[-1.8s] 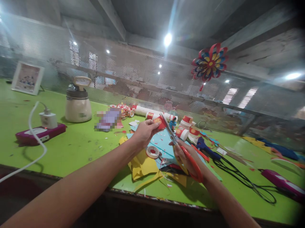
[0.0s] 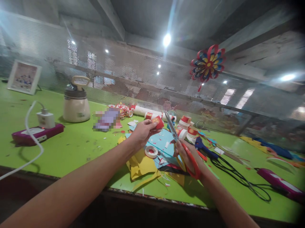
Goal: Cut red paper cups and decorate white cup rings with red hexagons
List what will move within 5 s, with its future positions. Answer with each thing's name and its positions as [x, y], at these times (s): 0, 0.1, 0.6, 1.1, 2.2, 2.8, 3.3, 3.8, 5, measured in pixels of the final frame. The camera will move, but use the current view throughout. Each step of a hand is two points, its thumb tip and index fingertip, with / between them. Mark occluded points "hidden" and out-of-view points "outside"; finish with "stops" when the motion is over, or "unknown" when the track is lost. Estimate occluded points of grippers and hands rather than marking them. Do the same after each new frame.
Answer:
right hand: [176, 141]/[177, 153] [176, 142]/[174, 150] [171, 148]/[169, 147] [170, 149]/[169, 150] [169, 148]/[168, 149] [169, 148]/[167, 149] [169, 148]/[168, 151] [169, 149]/[168, 151] [169, 148]/[169, 153]

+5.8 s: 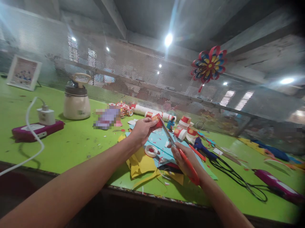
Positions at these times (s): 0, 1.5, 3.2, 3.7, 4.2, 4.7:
red-handled scissors: [177, 148] [177, 148] [177, 146] [166, 130] [168, 132] [176, 130]
red paper cup piece with gold print: [157, 121] [156, 124] hidden [152, 127] [154, 130] [146, 129]
right hand: [171, 147]/[170, 153] [170, 146]/[172, 155] [169, 144]/[173, 148] [162, 134]/[162, 125] [163, 135]/[164, 127] [172, 127]/[170, 127]

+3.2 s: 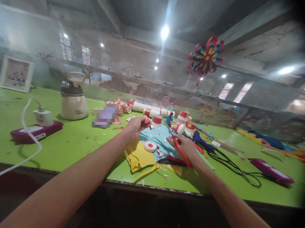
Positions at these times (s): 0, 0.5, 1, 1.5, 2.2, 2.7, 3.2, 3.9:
red-handled scissors: [175, 140] [164, 125] [166, 127] [174, 125] [174, 125] [174, 126] [170, 129] [171, 127]
red paper cup piece with gold print: hidden [150, 123] [152, 126] [144, 125] [135, 124] stops
small red paper strip: hidden hidden [162, 131] [165, 131] [163, 130] [163, 128] [161, 120] [159, 112]
right hand: [167, 138]/[171, 143] [160, 129]/[160, 121] [161, 130]/[162, 122] [170, 122]/[169, 122] [166, 127]/[168, 122] [167, 125]/[168, 124] [164, 128]/[162, 132] [170, 130]/[165, 135]

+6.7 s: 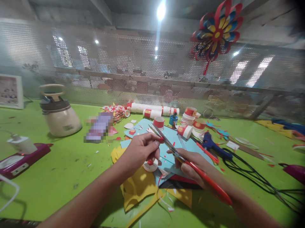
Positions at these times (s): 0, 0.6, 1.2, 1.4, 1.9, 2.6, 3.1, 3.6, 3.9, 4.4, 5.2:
red-handled scissors: [178, 155] [178, 156] [182, 152] [182, 157] [187, 164] [189, 167] [183, 175] [173, 175] [174, 170] [172, 172] [173, 174]
small red paper strip: [161, 140] [161, 140] [159, 136] [156, 133] [155, 131] [158, 134] [153, 144] [143, 148] [145, 143] [143, 146] [144, 148]
left hand: [162, 142]/[164, 144] [162, 142]/[164, 144] [160, 139]/[158, 142] [158, 135]/[157, 138] [156, 134]/[155, 137] [158, 137]/[157, 141] [154, 147]/[152, 152] [143, 151]/[143, 156] [145, 145]/[144, 151] [143, 148]/[144, 153] [144, 150]/[145, 155]
right hand: [179, 166]/[175, 167] [180, 166]/[175, 167] [181, 158]/[180, 165] [183, 164]/[175, 163] [179, 175]/[173, 157] [180, 180]/[180, 159] [178, 193]/[177, 169] [172, 200]/[168, 170] [173, 188]/[170, 166] [170, 186]/[169, 171] [172, 188]/[169, 170]

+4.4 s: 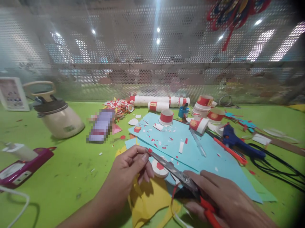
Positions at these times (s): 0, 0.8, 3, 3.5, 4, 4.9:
left hand: [150, 155]/[152, 161] [152, 156]/[153, 162] [153, 158]/[153, 165] stops
right hand: [188, 202]/[185, 181] [190, 203]/[184, 178] [195, 208]/[185, 179] stops

